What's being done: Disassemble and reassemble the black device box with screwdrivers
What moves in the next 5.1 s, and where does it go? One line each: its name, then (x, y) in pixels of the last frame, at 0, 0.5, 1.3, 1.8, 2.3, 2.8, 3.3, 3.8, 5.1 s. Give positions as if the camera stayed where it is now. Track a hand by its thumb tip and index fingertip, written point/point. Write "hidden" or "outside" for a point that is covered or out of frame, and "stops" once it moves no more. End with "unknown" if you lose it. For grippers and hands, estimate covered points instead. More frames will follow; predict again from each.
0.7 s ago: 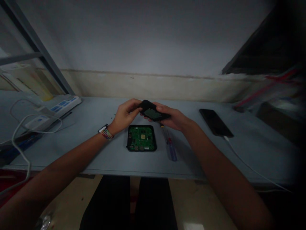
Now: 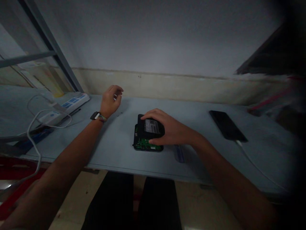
black device cover with white label: (151, 127) (148, 134) (147, 136) stops
left hand: (120, 96)/(124, 92) (109, 97)/(109, 95) (110, 96)/(110, 96) stops
right hand: (149, 142)/(141, 120) (148, 149)/(137, 130) (147, 151)/(136, 131) (145, 149)/(137, 129) (151, 149)/(140, 128) (151, 148)/(138, 127) (149, 148)/(141, 128) (149, 149)/(141, 130) (138, 137)/(131, 126)

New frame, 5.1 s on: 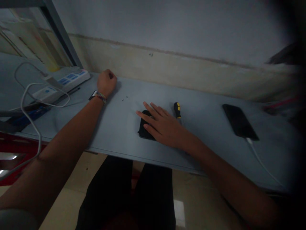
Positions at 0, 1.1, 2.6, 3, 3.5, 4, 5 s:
yellow and black screwdriver: (178, 112) (178, 112) (178, 112) (178, 112) (178, 112) (183, 105) (189, 97)
left hand: (114, 76)/(116, 76) (115, 77)/(115, 77) (115, 79)/(115, 78) (115, 79)/(115, 79) (116, 81)/(116, 80) (118, 81)/(118, 81) (127, 98)/(129, 93)
right hand: (145, 125)/(137, 113) (138, 131)/(136, 112) (138, 127)/(138, 110) (137, 128)/(138, 109) (171, 102)/(176, 100) (173, 96)/(179, 101) (189, 87)/(190, 93)

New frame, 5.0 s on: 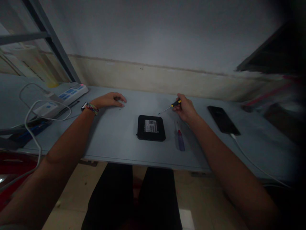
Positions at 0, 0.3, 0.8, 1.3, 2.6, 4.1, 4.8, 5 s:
yellow and black screwdriver: (175, 104) (175, 105) (166, 100) (145, 101) (147, 100) (170, 99) stops
tiny black screw: hidden hidden hidden (127, 106) (127, 105) (143, 102) stops
left hand: (124, 107)/(125, 102) (124, 107)/(126, 103) (123, 104)/(125, 104) (123, 106)/(124, 105) (123, 104)/(124, 104) (143, 105)/(140, 101) stops
right hand: (177, 94)/(178, 99) (176, 93)/(178, 99) (170, 93)/(169, 99) (146, 95)/(146, 99) (147, 95)/(147, 98) (169, 94)/(165, 97) (169, 94)/(166, 97) (169, 95)/(168, 96)

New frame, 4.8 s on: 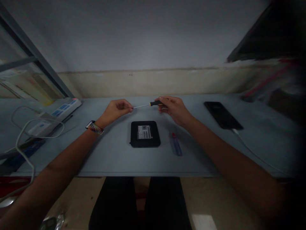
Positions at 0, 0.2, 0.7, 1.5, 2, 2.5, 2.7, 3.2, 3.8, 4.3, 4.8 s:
yellow and black screwdriver: (155, 103) (154, 103) (155, 97) (155, 98) (155, 97) (159, 94) (160, 93) (140, 101) (140, 102) (140, 103) (139, 106)
tiny black screw: (132, 109) (132, 108) (131, 104) (131, 105) (131, 105) (133, 105) (141, 117) (136, 122) stops
left hand: (133, 111)/(131, 109) (133, 110)/(131, 109) (133, 106)/(129, 105) (131, 107)/(129, 106) (131, 106)/(130, 105) (128, 107)/(131, 107) (135, 118)/(138, 116) (137, 123)/(141, 122) stops
right hand: (157, 97)/(156, 100) (157, 98)/(157, 99) (161, 95)/(163, 95) (160, 95)/(163, 95) (160, 95)/(163, 95) (165, 88)/(168, 90) (162, 80)/(164, 83) (136, 95)/(137, 88) (137, 97)/(137, 90) (136, 99)/(137, 92) (135, 103)/(137, 95)

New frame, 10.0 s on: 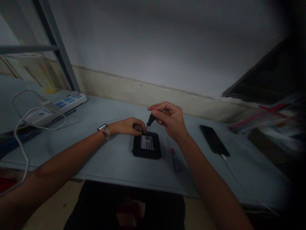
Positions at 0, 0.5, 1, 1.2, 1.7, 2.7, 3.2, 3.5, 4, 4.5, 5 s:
yellow and black screwdriver: (152, 119) (151, 119) (150, 119) (150, 120) (152, 119) (124, 109) (126, 108) (142, 107) (169, 111) (167, 112) (166, 113)
tiny black screw: hidden hidden hidden hidden hidden (110, 118) (111, 117) (122, 115) (146, 115) (145, 118) (145, 119)
left hand: (141, 134)/(145, 134) (141, 135)/(145, 134) (141, 134)/(145, 133) (141, 134)/(145, 133) (141, 134)/(145, 133) (149, 133)/(150, 127) unknown
right hand: (150, 110)/(155, 111) (151, 109)/(153, 112) (150, 112)/(153, 113) (148, 112)/(155, 112) (145, 118)/(151, 113) (119, 111)/(121, 105) (122, 109)/(124, 104) (141, 104)/(143, 101) (172, 108)/(170, 107) (170, 109)/(169, 108) (170, 109)/(168, 108)

